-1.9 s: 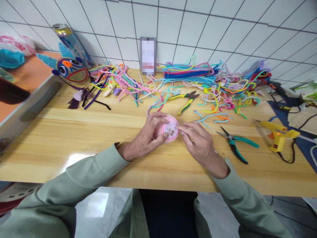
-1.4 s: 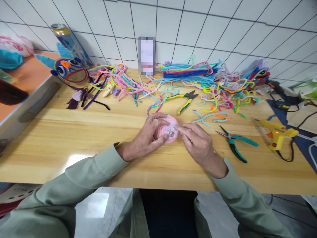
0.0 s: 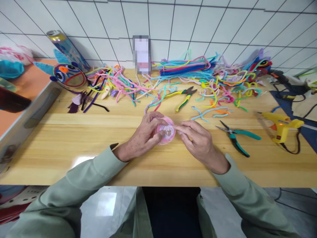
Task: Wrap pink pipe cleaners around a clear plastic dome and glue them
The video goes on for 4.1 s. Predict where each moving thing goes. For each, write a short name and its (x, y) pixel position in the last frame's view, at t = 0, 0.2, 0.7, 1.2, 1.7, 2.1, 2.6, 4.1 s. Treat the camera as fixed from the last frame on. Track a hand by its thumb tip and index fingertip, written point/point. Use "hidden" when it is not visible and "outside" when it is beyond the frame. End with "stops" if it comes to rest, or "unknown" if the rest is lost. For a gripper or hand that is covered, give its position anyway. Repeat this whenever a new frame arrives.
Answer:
right hand: (182, 131)/(171, 128) (182, 131)/(169, 128) (174, 131)/(168, 127) (171, 132)/(170, 127) (170, 132)/(170, 126) (169, 129)/(170, 126) stops

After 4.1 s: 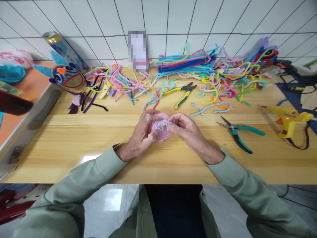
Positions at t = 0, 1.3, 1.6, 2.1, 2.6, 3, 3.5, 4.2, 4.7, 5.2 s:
plastic dome wrapped in pink pipe cleaners: (161, 127) (161, 127) (160, 127) (164, 130) (165, 131) (165, 131) (164, 131) (164, 134) (163, 135) (163, 136)
pale lilac pipe cleaner: (172, 124) (174, 124) (176, 123) (175, 127) (177, 128) (179, 128) (178, 130) (179, 131) (178, 133) (186, 158)
left hand: (161, 132)/(164, 121) (163, 131)/(164, 120) (165, 133)/(162, 120) (161, 135)/(166, 121) (162, 135)/(169, 124) (163, 137)/(167, 126) (166, 139)/(168, 125) (166, 140)/(171, 127) (166, 142)/(168, 130) (169, 143)/(167, 130)
right hand: (166, 126)/(169, 123) (166, 129)/(169, 123) (168, 129)/(168, 123) (172, 131)/(167, 126) (175, 132)/(169, 124) (179, 128)/(171, 127) (177, 131)/(169, 129) (176, 132)/(169, 129) (177, 133)/(169, 133) (176, 137)/(169, 134)

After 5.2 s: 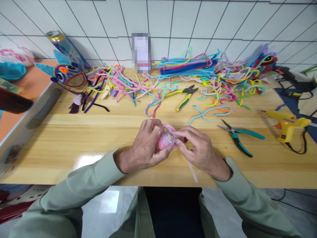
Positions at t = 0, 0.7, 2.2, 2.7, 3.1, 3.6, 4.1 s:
plastic dome wrapped in pink pipe cleaners: (165, 138) (164, 142) (165, 141) (165, 141) (165, 144) stops
pale lilac pipe cleaner: (188, 161) (178, 140) (178, 140) (181, 168) (175, 151) hidden hidden
left hand: (171, 145)/(170, 132) (165, 138)/(171, 136) (168, 144)/(172, 136) (167, 147)/(169, 138) (165, 153)/(166, 143) (165, 154)/(168, 146) (164, 156)/(168, 143)
right hand: (178, 139)/(171, 136) (173, 142)/(170, 137) (178, 140)/(173, 138) (175, 147)/(170, 143) (177, 151)/(168, 143) (179, 154)/(167, 148) (179, 153)/(166, 146)

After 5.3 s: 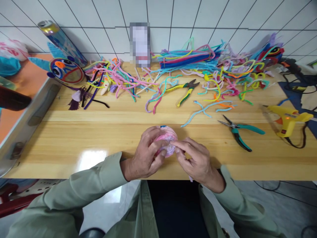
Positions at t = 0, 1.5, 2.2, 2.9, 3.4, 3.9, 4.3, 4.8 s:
plastic dome wrapped in pink pipe cleaners: (166, 141) (166, 142) (165, 144) (163, 146) stops
pale lilac pipe cleaner: (182, 159) (187, 173) (177, 173) (183, 176) (178, 152) (180, 175) (180, 177) (180, 181)
left hand: (163, 150)/(170, 143) (164, 150)/(172, 143) (163, 146)/(167, 141) (165, 151)/(169, 141) (164, 153)/(168, 145) (165, 159)/(167, 153) stops
right hand: (180, 148)/(169, 144) (179, 147)/(171, 145) (173, 148)/(169, 142) (172, 148)/(165, 144) (175, 150)/(171, 149) (174, 155)/(170, 155) stops

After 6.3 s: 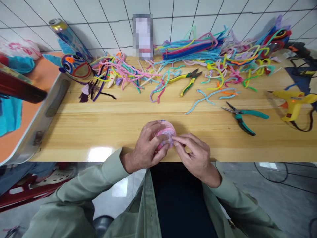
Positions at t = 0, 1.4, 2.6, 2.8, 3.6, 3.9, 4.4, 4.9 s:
left hand: (166, 144)/(169, 138) (163, 147)/(165, 142) (163, 147)/(164, 141) (163, 147)/(163, 141) (163, 144)/(169, 135) (161, 143)/(167, 135) (160, 141)/(168, 138) (161, 142)/(168, 134)
right hand: (177, 141)/(170, 139) (175, 141)/(167, 141) (173, 144)/(165, 142) (172, 143)/(165, 142) (173, 140)/(168, 140) (172, 138)/(166, 140) (170, 138)/(164, 139) (170, 140)/(165, 140)

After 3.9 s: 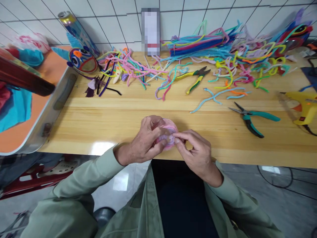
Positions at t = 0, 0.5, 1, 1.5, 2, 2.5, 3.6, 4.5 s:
plastic dome wrapped in pink pipe cleaners: (167, 134) (166, 134) (166, 134) (164, 135) (163, 136) (162, 137) (161, 138) (175, 118)
left hand: (166, 140)/(173, 133) (166, 138)/(174, 135) (166, 139)/(174, 132) (166, 143)/(170, 131) (165, 144)/(170, 139) (166, 143)/(169, 135) (164, 143)/(168, 135) (174, 123)/(174, 112)
right hand: (178, 137)/(172, 138) (176, 136)/(170, 136) (175, 138)/(171, 138) (174, 139)/(169, 139) (173, 140)/(172, 137) (172, 138)/(170, 137) (169, 143)/(166, 139) (183, 126)/(173, 112)

